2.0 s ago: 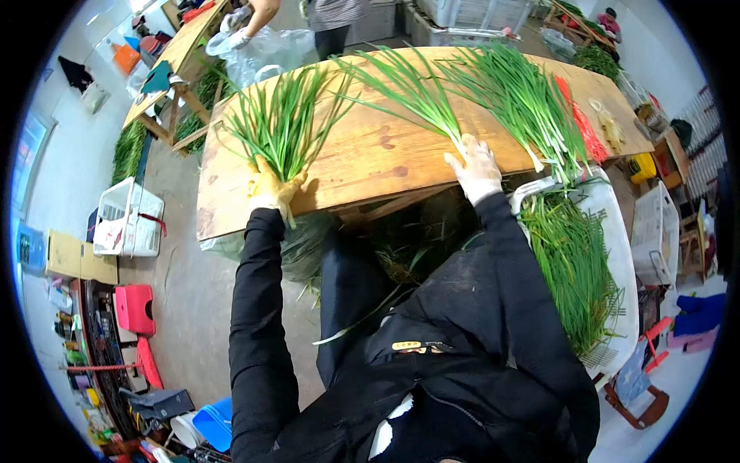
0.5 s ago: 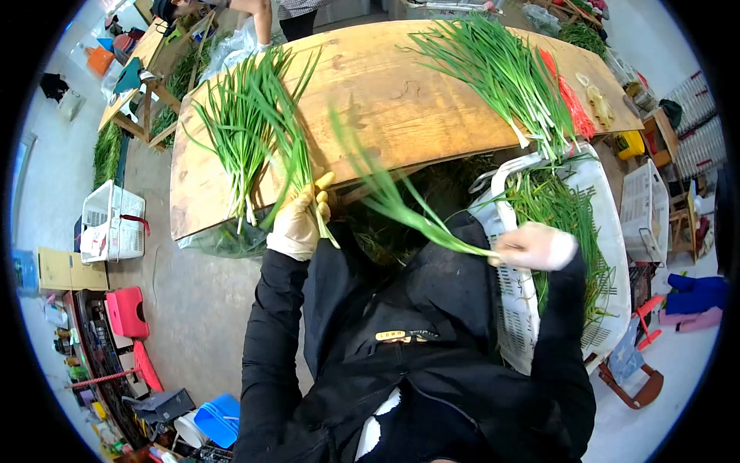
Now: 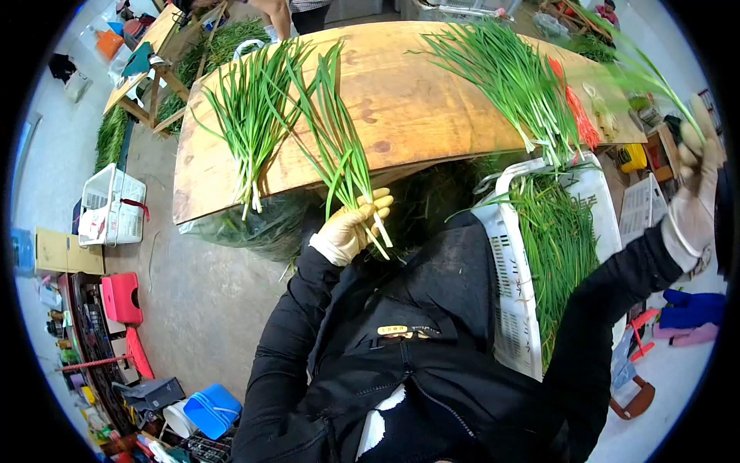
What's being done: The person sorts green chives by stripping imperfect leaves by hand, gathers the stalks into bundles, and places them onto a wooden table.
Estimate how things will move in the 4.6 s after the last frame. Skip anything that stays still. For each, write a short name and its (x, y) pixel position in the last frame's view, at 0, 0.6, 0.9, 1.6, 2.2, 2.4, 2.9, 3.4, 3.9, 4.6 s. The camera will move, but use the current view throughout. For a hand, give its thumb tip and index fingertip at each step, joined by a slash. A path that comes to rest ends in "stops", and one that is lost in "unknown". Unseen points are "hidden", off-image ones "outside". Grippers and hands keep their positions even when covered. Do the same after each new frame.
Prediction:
small bunch of green chives: (339, 145) (336, 145) (335, 130) (372, 145) (378, 120) (374, 145) (372, 157) (372, 145) (342, 81) (251, 101)
left hand: (370, 207)/(383, 192) (357, 202)/(360, 186) (348, 195)/(351, 188) (377, 203)/(374, 197) (375, 202)/(377, 200) (374, 207)/(377, 198) (368, 201)/(391, 193) (378, 201)/(391, 202) (361, 125)/(364, 119) (234, 162)/(212, 138)
right hand: (701, 143)/(694, 112) (426, 92)/(425, 77) (395, 158)/(391, 147) (391, 89)/(391, 89) (355, 177)/(357, 168) (422, 78)/(421, 83) (423, 217)/(433, 215) (403, 220)/(390, 228) (377, 225)/(372, 226) (533, 128)/(562, 110)

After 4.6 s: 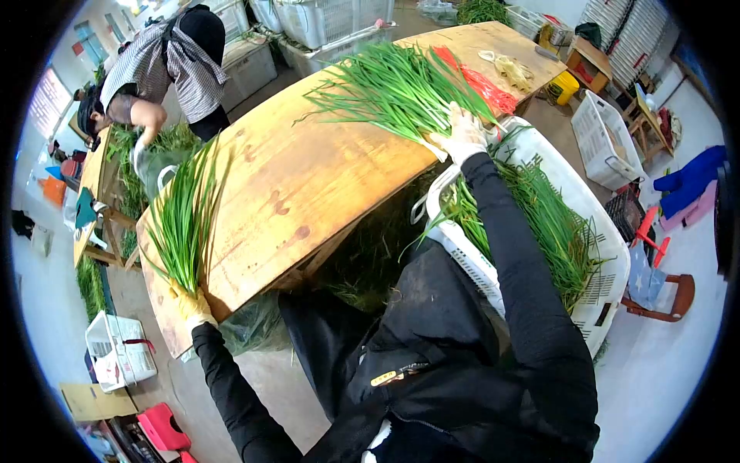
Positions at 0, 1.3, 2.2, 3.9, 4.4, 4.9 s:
few green chive stalks: hidden (285, 154) (271, 203) (192, 232) (197, 243) hidden
handful of green chives: hidden hidden (324, 143) (338, 148) (329, 157) (317, 172)
left hand: (195, 290)/(168, 276) (317, 200)/(281, 186) (272, 257)/(292, 248) (210, 272)/(189, 269) (377, 230)/(372, 219) (336, 230)/(350, 220)
right hand: (435, 136)/(456, 101) (353, 183)/(355, 163) (326, 243)/(317, 238) (383, 156)/(387, 157) (369, 177)/(373, 177) (368, 248)/(365, 243)

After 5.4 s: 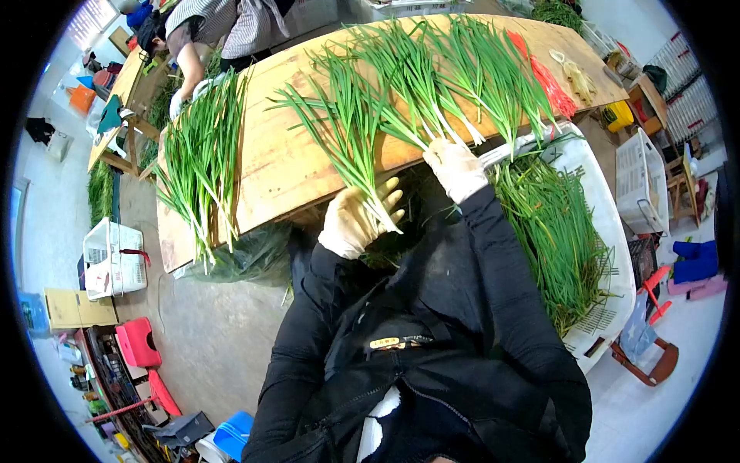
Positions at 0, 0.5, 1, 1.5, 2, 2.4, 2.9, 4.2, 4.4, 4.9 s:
handful of green chives: (350, 145) (356, 147) (344, 143) (330, 144) (239, 103) (216, 144) (219, 151) hidden hidden hidden
loose bunch of green chives: (410, 81) (410, 81) (410, 81) (410, 81) (410, 81) (411, 71) (417, 85) (412, 88) (401, 112) (397, 124)
left hand: (358, 186)/(378, 173) (372, 194)/(384, 189) (376, 187)/(380, 182) (368, 176)/(369, 169) (273, 142)/(266, 137) (245, 196)/(197, 178) (353, 160)/(365, 154) (356, 174)/(362, 168) (386, 165)/(392, 163) (383, 177)/(391, 178)
right hand: (424, 151)/(439, 153) (389, 236)/(390, 235) (402, 217)/(406, 222) (448, 182)/(457, 177) (432, 256)/(430, 234) (420, 119)/(427, 120) (386, 194)/(386, 195) (445, 136)/(436, 138) (424, 172)/(414, 173) (413, 228)/(401, 218)

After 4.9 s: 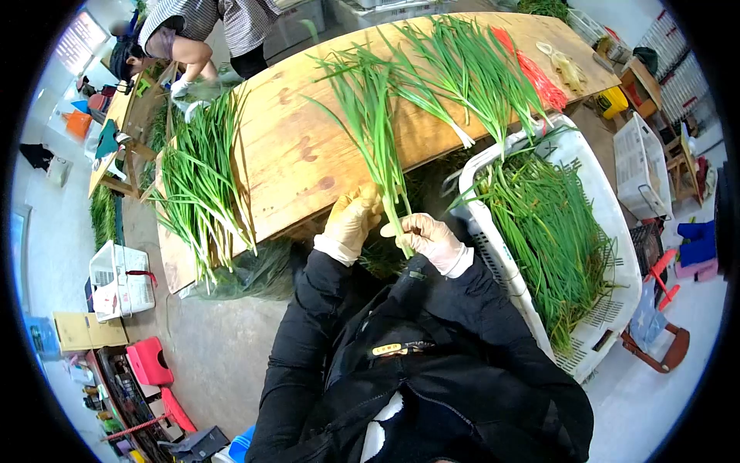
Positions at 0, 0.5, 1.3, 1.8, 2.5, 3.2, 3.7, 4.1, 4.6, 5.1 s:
loose bunch of green chives: (376, 139) (346, 177) (318, 209) (309, 209) (361, 132) (338, 180) (327, 166) (286, 150) (278, 158) (236, 154)
left hand: (368, 191)/(377, 191) (351, 224)/(358, 222) (365, 235)/(370, 225) (326, 213)/(342, 204) (367, 175)/(345, 158) (364, 219)/(369, 205) (361, 205)/(372, 201) (320, 175)/(329, 174) (303, 181)/(315, 169) (268, 164)/(282, 148)
right hand: (402, 240)/(390, 230) (381, 267)/(380, 261) (372, 239)/(376, 249) (393, 249)/(390, 248) (399, 191)/(390, 202) (368, 250)/(379, 239) (387, 225)/(389, 219) (400, 286)/(403, 283) (341, 258)/(335, 243) (338, 253)/(338, 182)

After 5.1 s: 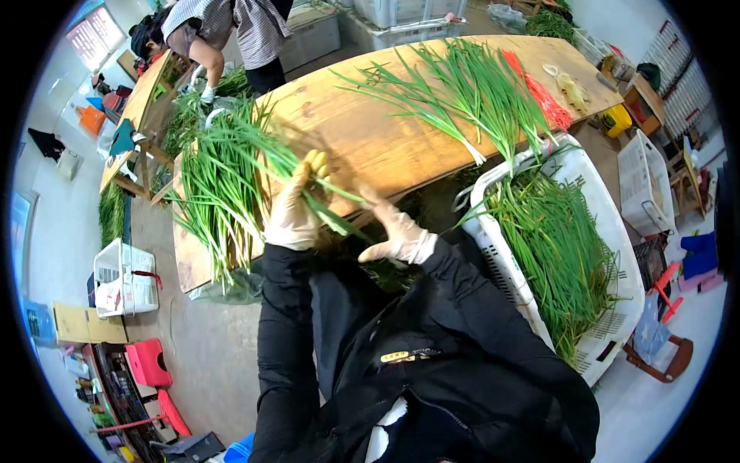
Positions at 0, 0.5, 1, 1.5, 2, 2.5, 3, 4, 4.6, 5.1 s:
loose bunch of green chives: (272, 156) (244, 144) (233, 160) (230, 164) hidden hidden hidden hidden hidden hidden
thick leafy chive stalk: (439, 119) (439, 119) (439, 119) (419, 118) (404, 171) (365, 183) (401, 222) (403, 240) (361, 229) (365, 225)
left hand: (300, 168)/(313, 155) (248, 161)/(267, 156) (244, 193)/(216, 181) (273, 203)/(259, 184) (417, 196)/(421, 188) (372, 198)/(375, 194) (373, 218)/(384, 214) (411, 267)/(412, 263) (367, 237)/(375, 226) (379, 243)/(384, 237)
right hand: (361, 256)/(363, 189) (400, 261)/(403, 261) (442, 208)/(446, 203) (443, 159)/(438, 159) (439, 216)/(432, 210) (437, 256)/(426, 263) (405, 266)/(392, 265) (412, 252)/(412, 248) (428, 272)/(422, 256) (402, 245)/(402, 243)

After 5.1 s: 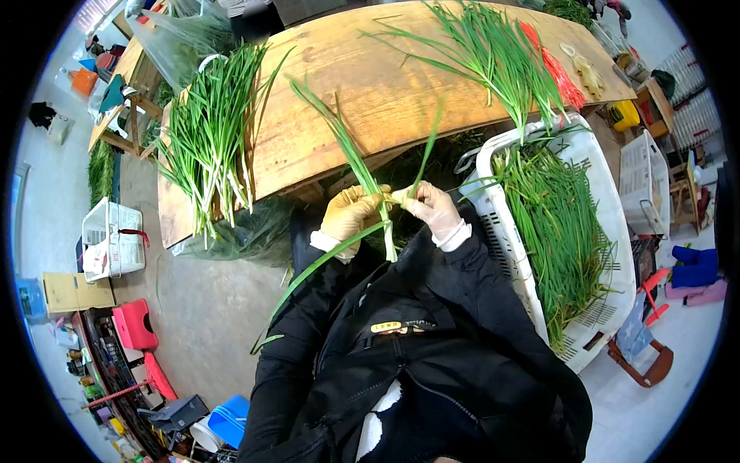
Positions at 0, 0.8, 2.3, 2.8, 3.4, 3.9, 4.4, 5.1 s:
thick leafy chive stalk: (364, 176) (338, 164) (382, 173) (189, 127) hidden hidden hidden hidden
bunch of long green chives: (495, 60) (495, 60) (495, 60) (495, 60) (475, 47) (397, 74) stops
thin chive stalk: hidden hidden hidden hidden hidden hidden (353, 91) (335, 150)
left hand: (378, 196)/(384, 191) (349, 173)/(354, 166) (387, 192)/(389, 181) (197, 152)/(182, 142) (279, 145)/(254, 114) (363, 118)/(353, 113) (352, 121)/(345, 103) (342, 175)/(358, 166)
right hand: (403, 201)/(403, 199) (404, 269)/(406, 260) (393, 212)/(393, 213) (409, 268)/(407, 252) (481, 99)/(491, 82) (436, 102)/(441, 108) (431, 76)/(423, 83) (419, 90)/(414, 89)

